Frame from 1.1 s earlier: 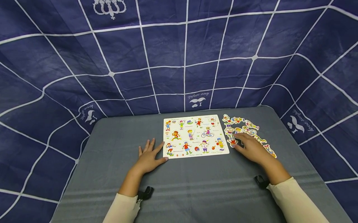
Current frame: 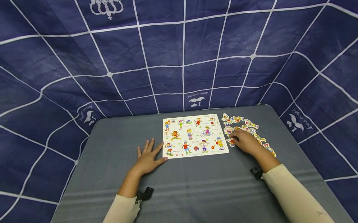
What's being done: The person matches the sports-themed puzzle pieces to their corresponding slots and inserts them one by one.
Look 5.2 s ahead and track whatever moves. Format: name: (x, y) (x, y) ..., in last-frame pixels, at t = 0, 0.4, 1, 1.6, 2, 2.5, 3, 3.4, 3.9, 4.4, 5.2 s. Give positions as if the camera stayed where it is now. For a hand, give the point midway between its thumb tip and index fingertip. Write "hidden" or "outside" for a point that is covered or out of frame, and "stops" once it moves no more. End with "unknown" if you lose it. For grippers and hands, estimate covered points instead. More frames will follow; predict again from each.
red-shirted roller skater puzzle piece: (231, 141) (231, 141) (228, 138) (222, 138) (218, 140) (209, 141) (200, 142) (195, 142) (190, 146) (186, 147) (186, 147)
right hand: (231, 140) (231, 140) (231, 139) (225, 141) (219, 142) (209, 145) (199, 145) (194, 146) (189, 149) (184, 150) (184, 150)

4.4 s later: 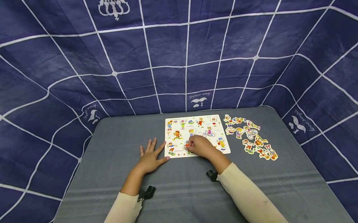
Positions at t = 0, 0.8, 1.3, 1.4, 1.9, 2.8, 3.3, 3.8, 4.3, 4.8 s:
right hand: (187, 150) (186, 149) (186, 150) (186, 149) (188, 147) (206, 137) (216, 131) (227, 126) (229, 125) (230, 128)

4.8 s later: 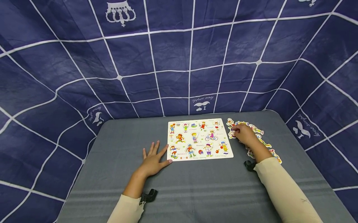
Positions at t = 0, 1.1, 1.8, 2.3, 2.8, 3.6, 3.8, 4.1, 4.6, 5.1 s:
purple-capped child puzzle piece: (232, 133) (232, 132) (231, 129) (228, 132) (222, 138) (210, 146) (209, 148) stops
right hand: (233, 131) (234, 131) (234, 131) (229, 135) (222, 140) (210, 148) (208, 150) stops

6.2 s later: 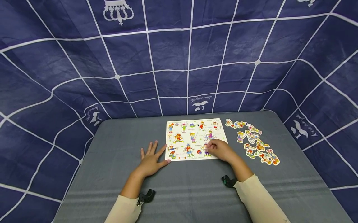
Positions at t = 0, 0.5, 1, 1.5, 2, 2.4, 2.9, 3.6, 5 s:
right hand: (206, 151) (206, 150) (210, 142) (218, 139) (229, 139) (239, 140) (248, 143) (251, 148) (250, 151)

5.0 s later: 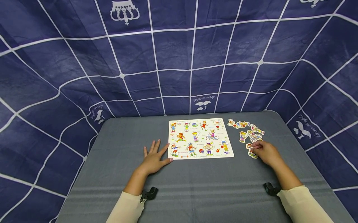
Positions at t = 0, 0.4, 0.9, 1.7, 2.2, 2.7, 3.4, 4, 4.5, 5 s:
skateboarder puzzle piece: (252, 151) (251, 150) (249, 148) (238, 148) (228, 149) (217, 149) (201, 150) (188, 151) (176, 151) (175, 151)
right hand: (253, 150) (253, 149) (250, 148) (238, 147) (228, 148) (216, 149) (198, 150) (185, 150) (175, 150) (173, 150)

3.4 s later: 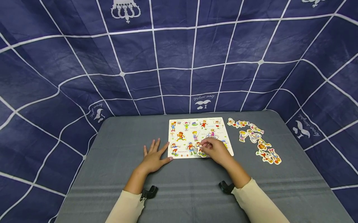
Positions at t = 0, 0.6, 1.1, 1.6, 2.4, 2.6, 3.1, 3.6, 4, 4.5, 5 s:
skateboarder puzzle piece: (201, 149) (188, 150) (177, 150) stops
right hand: (199, 149) (186, 149) (175, 149) (173, 149) (172, 149) (172, 149) (172, 149) (174, 146) (180, 143) (191, 139) (202, 137)

